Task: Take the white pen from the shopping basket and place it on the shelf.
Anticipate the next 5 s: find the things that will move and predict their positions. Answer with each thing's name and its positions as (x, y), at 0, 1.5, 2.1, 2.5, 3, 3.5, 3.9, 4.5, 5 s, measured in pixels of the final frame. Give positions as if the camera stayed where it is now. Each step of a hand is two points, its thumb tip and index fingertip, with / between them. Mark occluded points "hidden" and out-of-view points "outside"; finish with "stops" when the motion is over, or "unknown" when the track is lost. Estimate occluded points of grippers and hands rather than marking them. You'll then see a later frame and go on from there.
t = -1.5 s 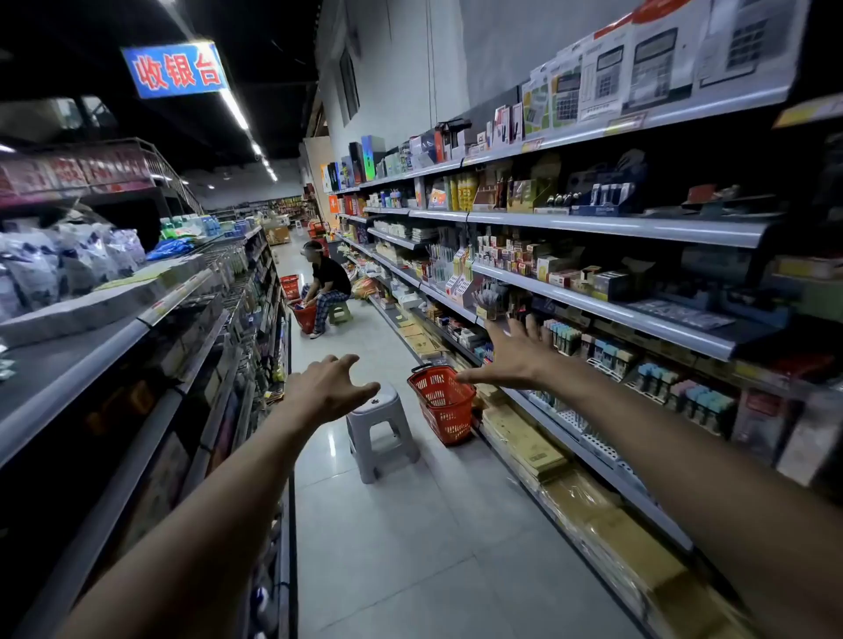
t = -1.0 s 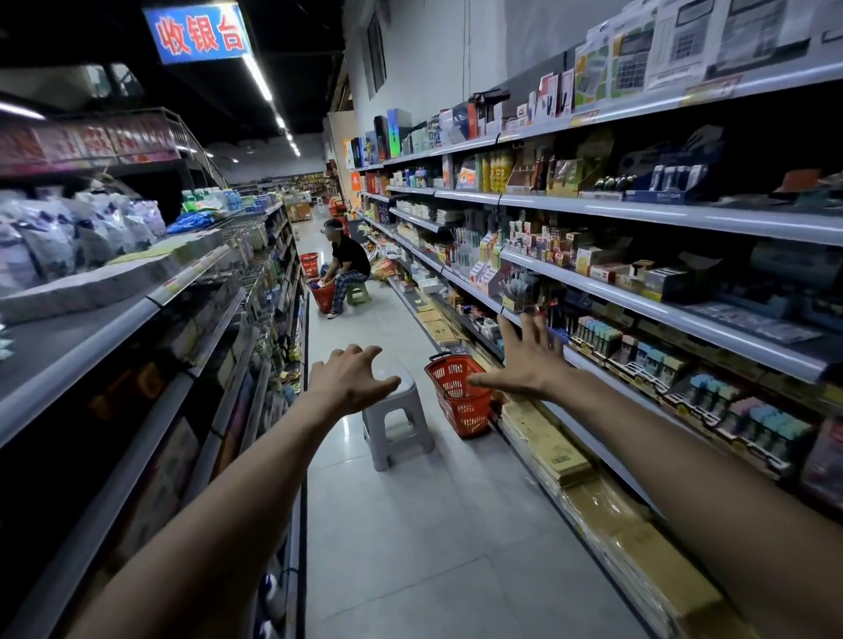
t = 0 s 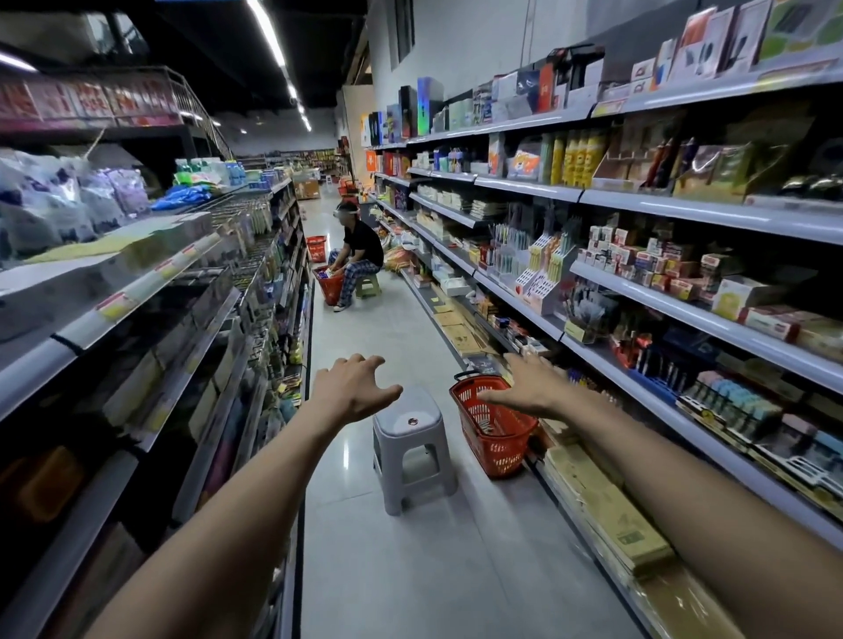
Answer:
left hand: (401, 387)/(382, 358) (394, 265)/(393, 259) (441, 255)/(444, 248) (454, 255)/(461, 250) (465, 256)/(477, 252) (496, 281)/(503, 279) (497, 300)/(508, 303) (488, 349)/(504, 346) (471, 366)/(485, 360)
right hand: (472, 398)/(501, 354) (424, 284)/(443, 275) (463, 272)/(482, 269) (470, 273)/(492, 269) (470, 274)/(493, 271) (498, 298)/(518, 300) (504, 314)/(524, 319) (491, 361)/(512, 364) (472, 377)/(495, 375)

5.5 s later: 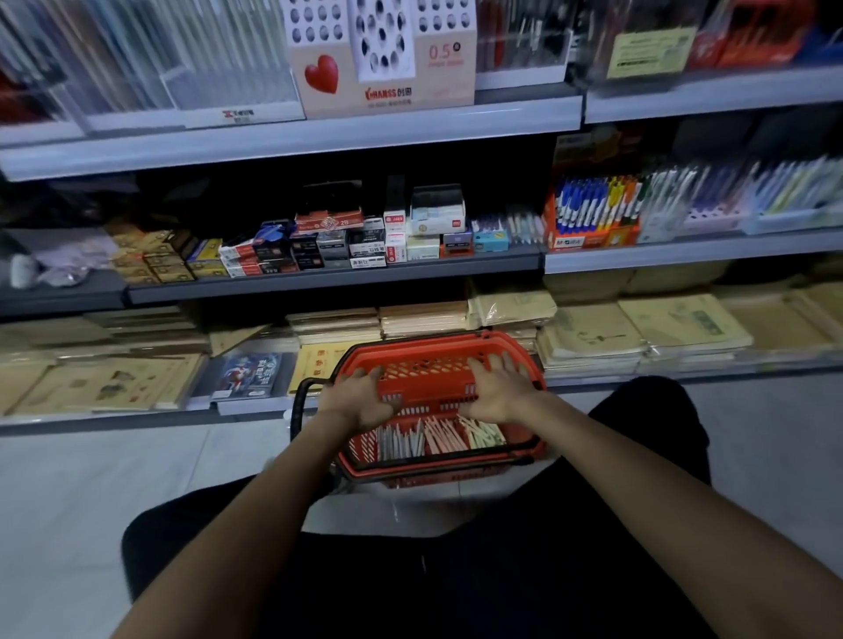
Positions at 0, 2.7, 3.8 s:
white pen: hidden (398, 424) (385, 400)
white pen: hidden (417, 422) (427, 397)
left hand: (405, 398)/(383, 367) (396, 425)/(397, 429) (387, 405)/(393, 401)
right hand: (454, 412)/(469, 355) (416, 423)/(422, 431) (428, 398)/(421, 398)

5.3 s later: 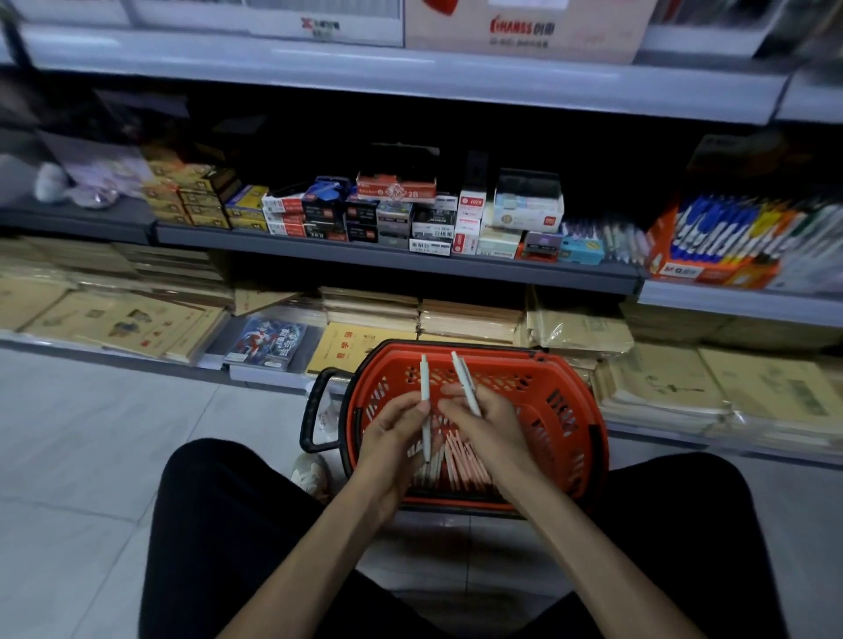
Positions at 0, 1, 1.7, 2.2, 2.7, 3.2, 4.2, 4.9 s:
white pen: (425, 406) outside outside outside outside outside hidden hidden
white pen: (472, 397) outside outside outside outside outside outside outside
left hand: (430, 409)/(431, 399) outside outside outside outside outside outside outside
right hand: (441, 404)/(442, 392) outside outside outside outside outside outside outside

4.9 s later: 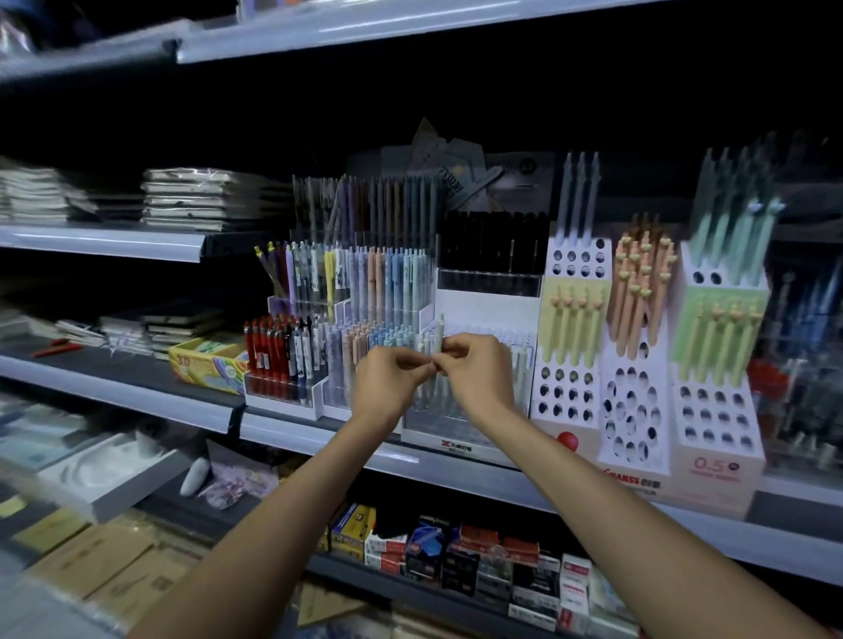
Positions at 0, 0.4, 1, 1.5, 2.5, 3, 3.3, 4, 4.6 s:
white pen: (439, 353) (432, 359) (434, 375) (433, 371) hidden hidden hidden hidden hidden
left hand: (436, 367)/(435, 365) (433, 364)/(428, 364) (430, 380)/(430, 385) (425, 387)/(422, 410) (419, 394)/(405, 368) (451, 437)/(412, 372) (513, 555)/(463, 450) outside outside
right hand: (436, 355)/(433, 353) (436, 359)/(430, 361) (438, 377)/(440, 381) (430, 378)/(433, 375) (441, 381)/(459, 367) (470, 442)/(535, 350) (533, 597)/(610, 440) outside outside

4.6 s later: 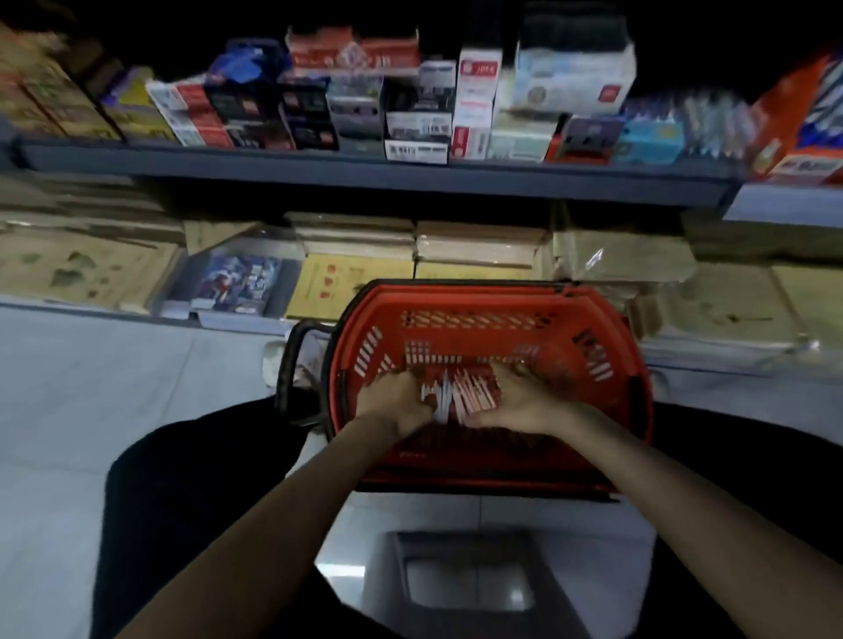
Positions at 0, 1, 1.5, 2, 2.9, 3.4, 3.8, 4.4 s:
white pen: hidden hidden hidden (428, 373) (429, 391) (458, 412) (444, 411) (408, 393)
white pen: hidden (446, 395) (450, 394) (469, 373) (536, 390) (508, 394) (509, 406) (507, 384)

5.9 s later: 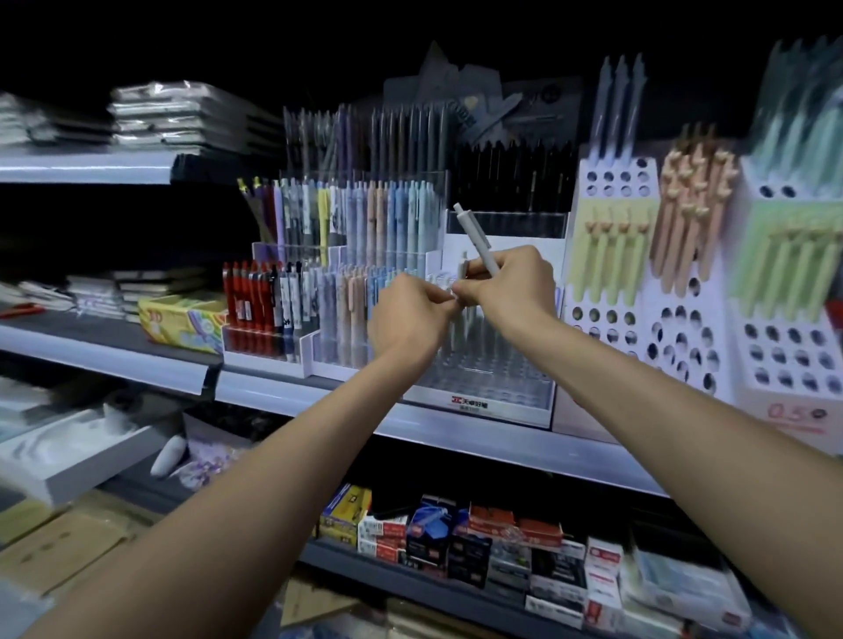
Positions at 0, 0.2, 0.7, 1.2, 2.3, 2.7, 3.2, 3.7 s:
white pen: (462, 292) (462, 308) (453, 319) (454, 321) hidden hidden hidden hidden
white pen: (483, 250) (483, 263) (478, 278) (478, 285) (496, 338) (502, 345) (497, 358) (488, 280)
left hand: (462, 296)/(457, 312) (460, 309)/(457, 317) (451, 321)/(450, 333) (451, 321)/(450, 341) (463, 358)/(458, 375) (485, 393)/(493, 380) (492, 377)/(497, 388) (483, 312)/(485, 313)
right hand: (453, 284)/(464, 277) (452, 301)/(464, 295) (452, 308)/(462, 305) (451, 309)/(463, 310) (487, 350)/(508, 341) (502, 364)/(512, 354) (486, 330)/(504, 323) (481, 282)/(492, 273)

